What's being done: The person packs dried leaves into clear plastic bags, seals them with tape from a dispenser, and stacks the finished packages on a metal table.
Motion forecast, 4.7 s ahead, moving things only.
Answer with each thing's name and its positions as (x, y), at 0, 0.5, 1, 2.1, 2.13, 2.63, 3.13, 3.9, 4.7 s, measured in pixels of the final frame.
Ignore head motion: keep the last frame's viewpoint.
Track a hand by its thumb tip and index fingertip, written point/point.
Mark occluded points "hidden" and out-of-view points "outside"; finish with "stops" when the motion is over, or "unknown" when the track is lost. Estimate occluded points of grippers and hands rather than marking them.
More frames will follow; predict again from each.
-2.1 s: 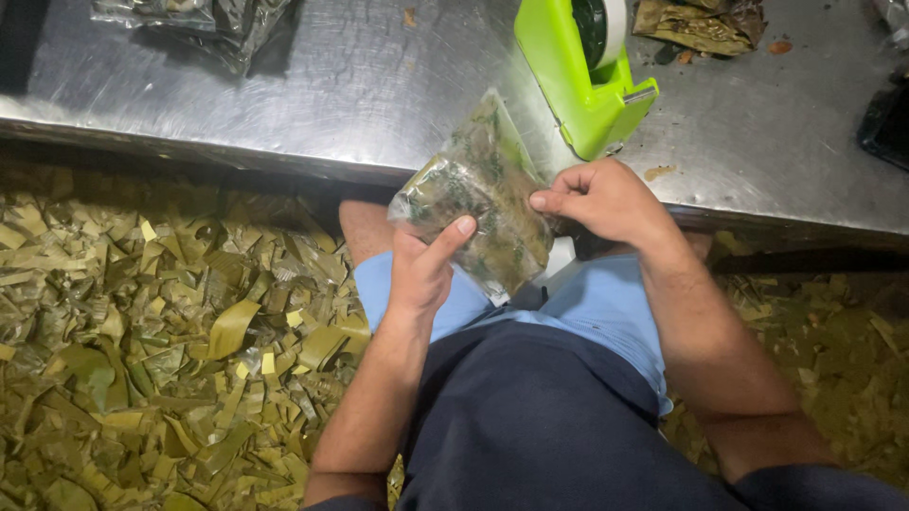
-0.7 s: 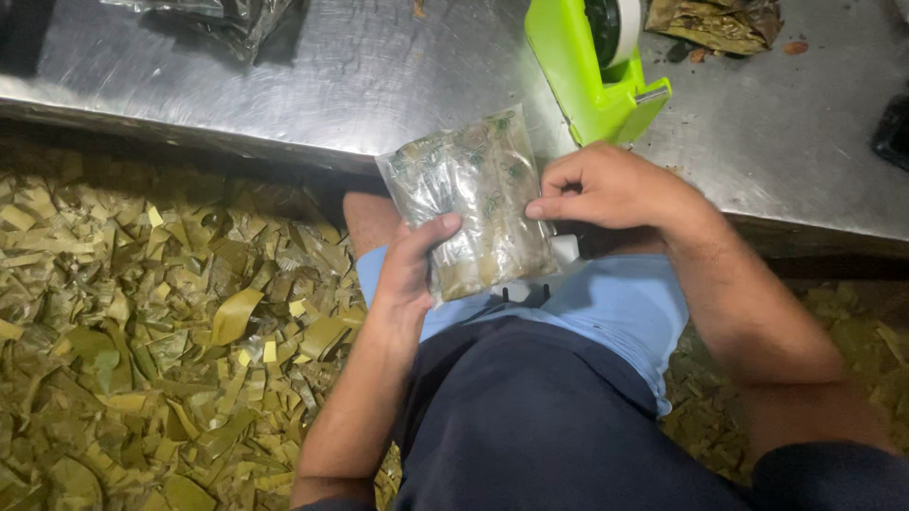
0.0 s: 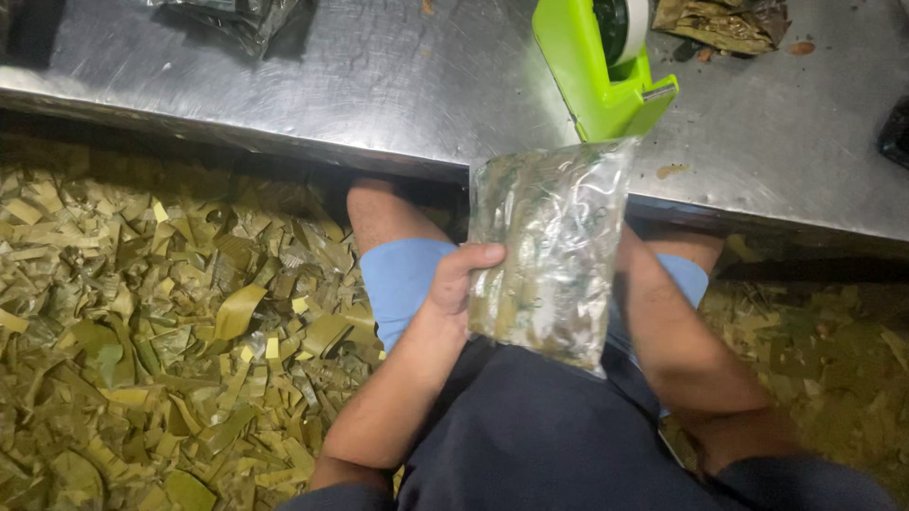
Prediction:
clear plastic bag of dried leaves: (547, 253) (520, 220) (522, 202) (540, 216) (543, 219) (548, 176) outside outside hidden
clear plastic bag of dried leaves: hidden hidden hidden hidden hidden hidden outside outside (455, 77)
left hand: (495, 249)/(534, 233) (424, 287)/(480, 237) (485, 219)/(486, 195) (475, 209)/(503, 194) (477, 212)/(506, 197) (451, 197)/(460, 154) outside outside (426, 129)/(427, 62)
right hand: (533, 229)/(525, 206) (576, 196)/(553, 174) (661, 67)/(662, 89) (593, 260)/(584, 238) (594, 265)/(585, 241) (601, 225)/(605, 210) outside outside (515, 60)/(494, 57)

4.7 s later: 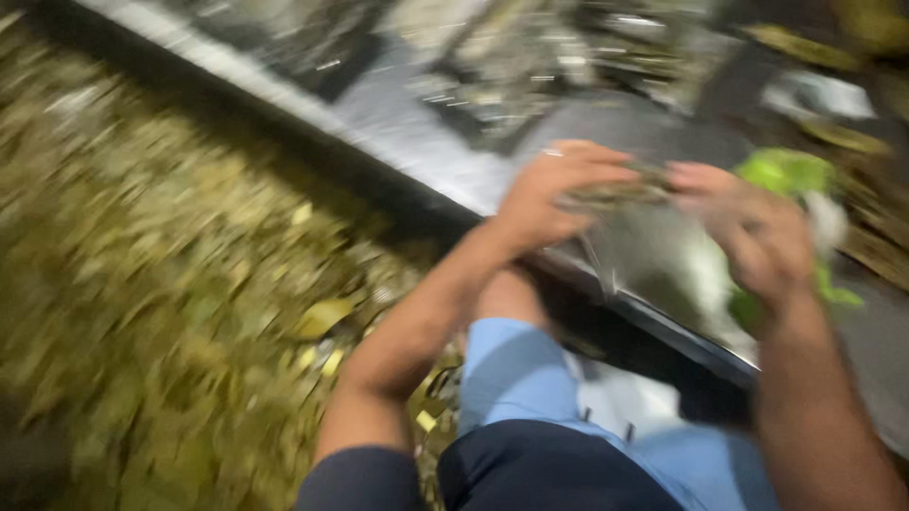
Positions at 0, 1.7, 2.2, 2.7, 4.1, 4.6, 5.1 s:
clear plastic bag of dried leaves: (632, 196) (603, 188) (625, 177) (612, 183) (606, 186) (609, 179) (603, 188)
left hand: (586, 223)/(617, 178) (575, 145)/(571, 140) (569, 235)/(603, 196) (556, 254)/(588, 233) (558, 231)/(567, 232) (585, 135)/(577, 139) (597, 172)/(589, 128)

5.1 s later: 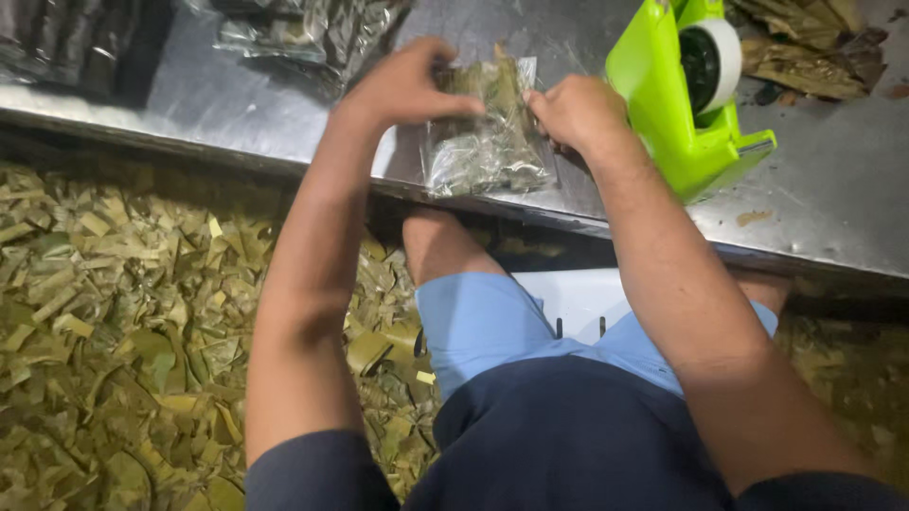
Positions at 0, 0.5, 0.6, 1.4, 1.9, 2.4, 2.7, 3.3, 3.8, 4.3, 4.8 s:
clear plastic bag of dried leaves: (486, 128) (475, 167) (507, 161) (548, 256) (534, 201) (538, 218) (536, 220) (539, 220) (542, 248) (543, 249) (536, 260)
left hand: (470, 115)/(445, 65) (457, 169)/(454, 138) (471, 189)/(460, 168) (513, 265)/(518, 233) (516, 221)/(505, 191) (520, 226)/(502, 196) (522, 232)/(503, 198) (525, 239)/(508, 200) (519, 249)/(508, 211) (523, 263)/(514, 221) (501, 266)/(503, 222)
right hand: (530, 94)/(545, 128) (601, 201)/(583, 165) (587, 247)/(571, 200) (774, 138)/(748, 143) (702, 204)/(698, 215) (665, 231)/(680, 234) (744, 135)/(740, 142) (613, 257)/(637, 270) (751, 197)/(753, 208) (615, 258)/(640, 276) (734, 164)/(733, 170)

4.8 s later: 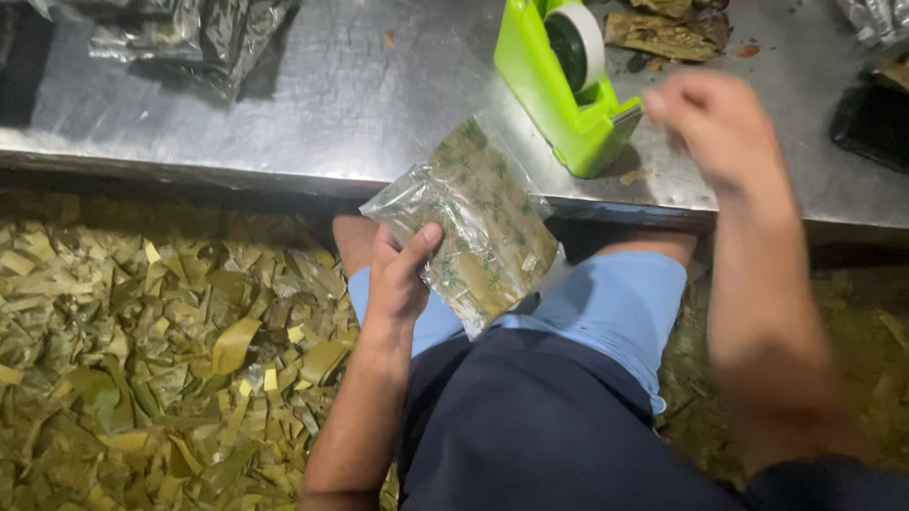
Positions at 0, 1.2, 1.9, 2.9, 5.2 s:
clear plastic bag of dried leaves: (469, 224) (496, 285) (500, 240) (478, 193) (369, 26)
left hand: (435, 232)/(435, 194) (443, 251)/(487, 232) (448, 306)/(471, 241) (465, 232)/(452, 201) (633, 160)/(622, 77)
right hand: (636, 117)/(637, 123) (552, 308)/(503, 261) (557, 223)/(546, 190) (569, 227)/(574, 237) outside

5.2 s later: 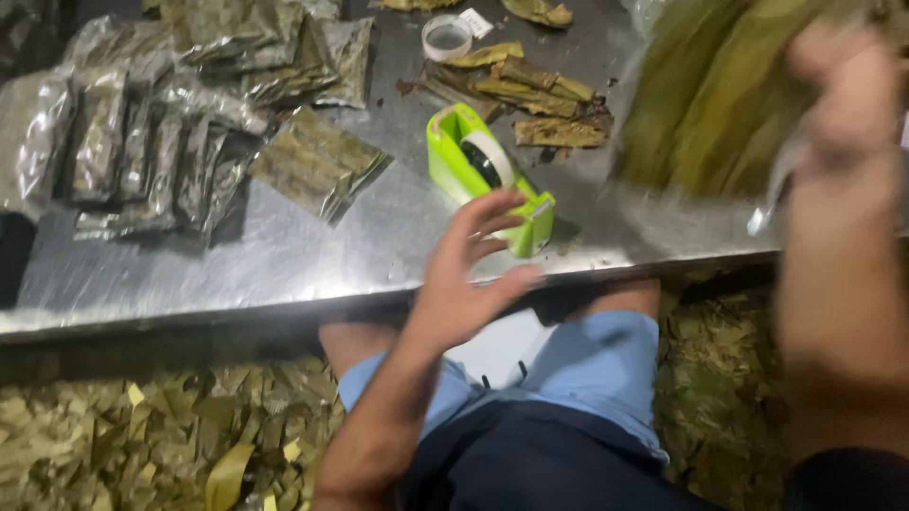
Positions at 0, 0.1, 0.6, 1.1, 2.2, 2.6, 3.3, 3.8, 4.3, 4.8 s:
clear plastic bag of dried leaves: (717, 99) (604, 216) (399, 237) (381, 239) (406, 208) (406, 220) (405, 194) (412, 202) (416, 229) (484, 288)
left hand: (525, 274)/(503, 204) (539, 286)/(511, 213) (400, 295)/(363, 248) (366, 256)/(341, 231) (394, 307)/(406, 269) (389, 318)/(395, 295) (350, 182)/(352, 183) (407, 191)/(383, 136) (387, 243)/(382, 214) (413, 308)/(432, 271)
right hand: (753, 70)/(752, 14) (656, 177)/(641, 121) (453, 212)/(425, 210) (458, 213)/(438, 184) (472, 287)/(438, 267) (487, 278)/(467, 272) (433, 154)/(450, 164) (427, 159)/(455, 169) (543, 265)/(513, 226) (516, 303)/(505, 268)

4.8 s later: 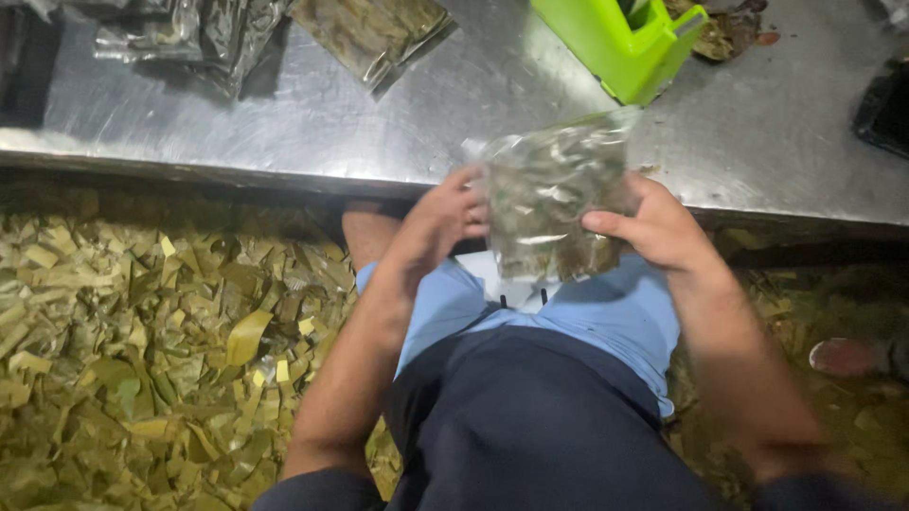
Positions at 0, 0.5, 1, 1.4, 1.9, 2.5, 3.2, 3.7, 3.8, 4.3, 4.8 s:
clear plastic bag of dried leaves: (554, 202) (513, 180) (517, 155) (508, 171) (516, 173) (507, 181) (518, 188) (520, 199) (508, 195) (523, 217) (548, 250)
left hand: (479, 206)/(502, 175) (492, 186)/(484, 165) (507, 175)/(496, 163) (495, 180)/(488, 166) (497, 185)/(486, 169) (490, 195)/(481, 173) (504, 204)/(494, 174) (491, 199)/(480, 169) (485, 198)/(476, 167) (495, 214)/(495, 172) (496, 227)/(523, 197)
right hand: (585, 224)/(576, 189) (651, 9)/(659, 21) (575, 194)/(576, 200) (669, 76)/(668, 82) (691, 99)/(692, 110) (706, 44)/(703, 55) (600, 179)/(602, 184) (727, 23)/(716, 37) (723, 53)/(719, 68) (614, 213)/(632, 213) (606, 238)/(560, 232)

